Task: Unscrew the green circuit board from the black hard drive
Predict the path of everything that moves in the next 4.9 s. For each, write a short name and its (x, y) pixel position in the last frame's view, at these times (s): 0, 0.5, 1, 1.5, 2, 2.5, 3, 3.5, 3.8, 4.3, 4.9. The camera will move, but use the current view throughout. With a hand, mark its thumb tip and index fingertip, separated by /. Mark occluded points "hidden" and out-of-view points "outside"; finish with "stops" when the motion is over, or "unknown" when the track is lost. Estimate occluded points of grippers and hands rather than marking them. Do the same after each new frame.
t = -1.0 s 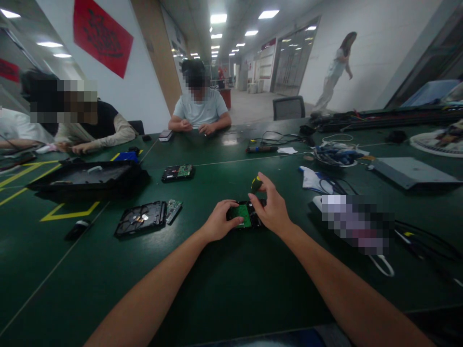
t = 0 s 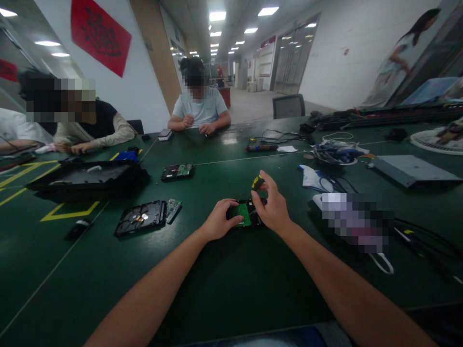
left hand: (241, 218)/(240, 205) (241, 218)/(240, 205) (241, 219)/(239, 205) (241, 218)/(240, 205) (241, 219)/(240, 206) (241, 219)/(240, 206) (241, 219)/(240, 205) (241, 220)/(240, 205) (241, 223)/(240, 205) (242, 229)/(241, 206) (242, 227)/(239, 204)

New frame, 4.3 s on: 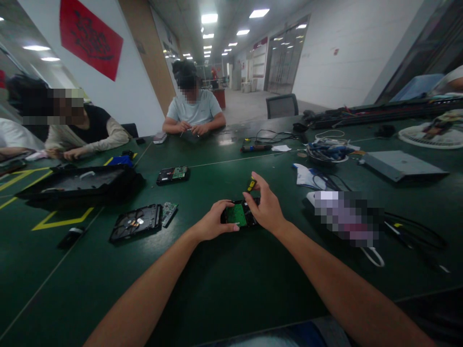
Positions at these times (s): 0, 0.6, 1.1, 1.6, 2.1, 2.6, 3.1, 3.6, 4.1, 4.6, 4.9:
left hand: (237, 230)/(236, 207) (238, 228)/(234, 205) (232, 216)/(234, 204) (233, 219)/(233, 204) stops

